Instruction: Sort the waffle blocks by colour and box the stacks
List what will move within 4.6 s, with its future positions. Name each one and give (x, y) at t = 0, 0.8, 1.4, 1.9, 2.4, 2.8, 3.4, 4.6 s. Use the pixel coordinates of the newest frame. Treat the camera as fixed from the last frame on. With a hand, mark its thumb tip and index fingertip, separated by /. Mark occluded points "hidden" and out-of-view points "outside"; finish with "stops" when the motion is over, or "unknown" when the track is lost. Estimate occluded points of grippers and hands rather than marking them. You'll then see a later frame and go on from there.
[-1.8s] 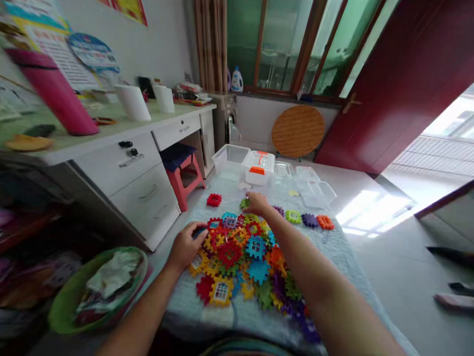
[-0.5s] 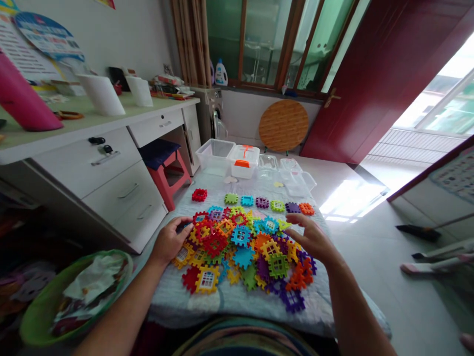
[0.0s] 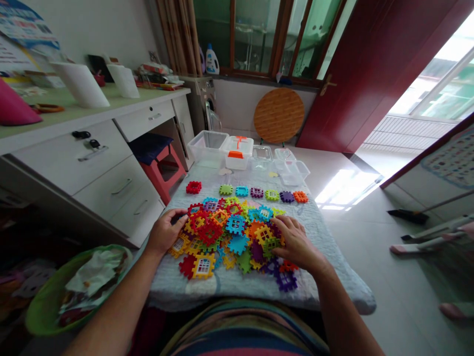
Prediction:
blue waffle block with window grid: (236, 224) (234, 224) (251, 217) (251, 216) (250, 216) (250, 217) (249, 218) (239, 190)
solid blue waffle block: (238, 244) (238, 244) (238, 244) (235, 246) (251, 213) (250, 214) (248, 215) (239, 187)
left hand: (186, 215)/(187, 213) (186, 216)/(187, 213) (186, 216)/(187, 213) (185, 216)/(187, 213) (186, 216)/(187, 213) (186, 215)/(187, 213) (186, 216)/(187, 213) (189, 201)/(190, 200)
right hand: (275, 249)/(269, 221) (234, 234)/(231, 224) (257, 209)/(254, 208) (243, 248)/(234, 247) (257, 209)/(252, 203) (256, 209)/(250, 206) (248, 223)/(247, 208) (242, 192)/(238, 177)

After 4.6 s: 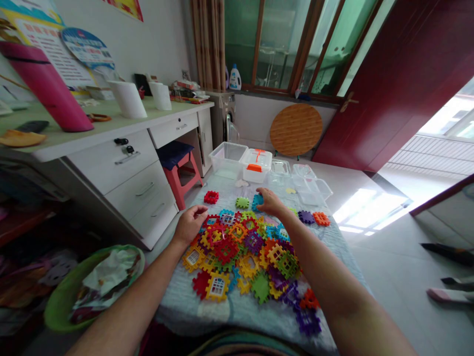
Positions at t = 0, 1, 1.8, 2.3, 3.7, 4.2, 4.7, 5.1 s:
blue waffle block with opening: (284, 233) (284, 233) (288, 233) (294, 221) (292, 216) (293, 230) stops
blue waffle block with opening: (270, 231) (270, 231) (270, 231) (270, 231) (270, 231) (270, 231) (289, 232) (288, 232)
right hand: (259, 207)/(256, 191) (279, 205)/(279, 193) (291, 234)/(283, 226) (300, 225)/(296, 219) (296, 219)/(295, 216) (291, 237)/(289, 233) (290, 233)/(290, 226) (288, 236)/(288, 227)

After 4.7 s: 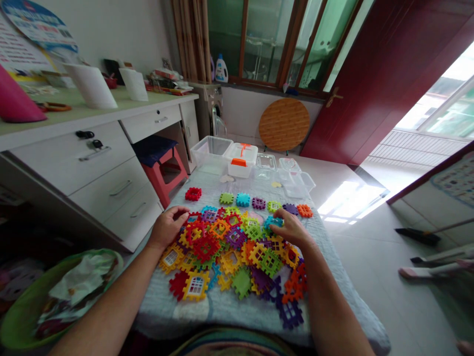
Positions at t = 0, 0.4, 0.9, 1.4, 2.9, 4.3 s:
blue waffle block with opening: (274, 222) (273, 223) (265, 209) (241, 197) stops
blue waffle block with opening: (273, 225) (272, 226) (266, 212) (242, 200) hidden hidden
green triangular waffle block: (279, 227) (279, 227) (279, 227) (279, 227) (279, 227) (268, 229)
right hand: (273, 226)/(273, 220) (271, 229)/(271, 221) (265, 217)/(263, 206) (242, 202)/(240, 190) (289, 229)/(281, 222) (272, 226)/(269, 227)

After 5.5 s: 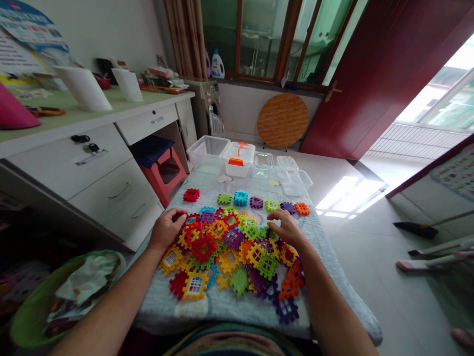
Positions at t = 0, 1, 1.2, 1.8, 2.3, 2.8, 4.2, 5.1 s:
green waffle block with window grid: (267, 265) (267, 265) (267, 265) (267, 265) (268, 264) hidden (252, 224) (249, 225)
green triangular waffle block: (265, 231) (290, 231) stops
right hand: (271, 223)/(268, 222) (245, 236)/(250, 225) (248, 236)/(252, 226) (257, 227)/(258, 219) (272, 259)/(270, 259) (275, 237)/(277, 239) (252, 234)/(252, 216) (250, 234)/(251, 218)

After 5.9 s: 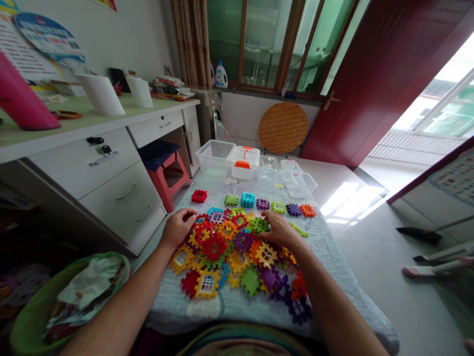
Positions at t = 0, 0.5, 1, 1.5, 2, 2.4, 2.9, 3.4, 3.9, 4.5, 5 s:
green waffle block with window grid: (258, 224) (258, 225) (258, 224) (236, 195) (230, 199) stops
green waffle block with opening: (258, 227) (257, 228) (257, 227) (236, 197) (230, 201) hidden hidden hidden hidden hidden hidden
left hand: (196, 216)/(197, 215) (196, 216)/(197, 215) (196, 216)/(197, 215) (196, 216)/(197, 215) (195, 215)/(197, 215) (196, 216)/(197, 215) (197, 216)/(198, 215) (220, 206)/(223, 194) (230, 207)/(238, 194) (228, 205)/(237, 196) (225, 209)/(232, 207)
right hand: (260, 236)/(260, 218) (259, 234)/(261, 216) (260, 234)/(260, 218) (238, 202)/(236, 186) (232, 206)/(231, 191) (234, 198)/(236, 181) (296, 220)/(295, 212) (309, 219)/(310, 225) (306, 221)/(307, 228) stops

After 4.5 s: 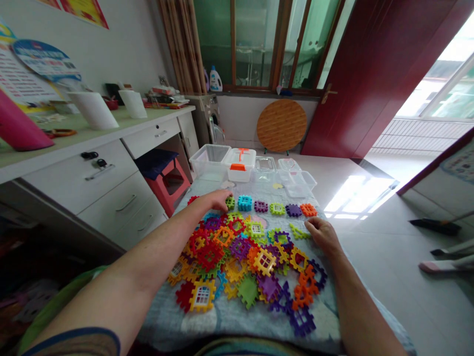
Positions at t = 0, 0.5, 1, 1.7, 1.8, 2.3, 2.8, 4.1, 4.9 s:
red waffle block with opening: (210, 255) (210, 255) (210, 255) (214, 250) (217, 240) (234, 227) (236, 227) (242, 226) (192, 197)
red waffle block with opening: (199, 241) (199, 241) hidden hidden hidden hidden (200, 236) (240, 221) (192, 193)
left hand: (225, 210)/(234, 200) (220, 215)/(227, 212) (201, 258)/(200, 237) (215, 260)/(219, 228) (220, 251)/(223, 227) (233, 220)/(238, 218) (202, 244)/(207, 223) (240, 232)/(237, 224) (193, 203)/(197, 191)

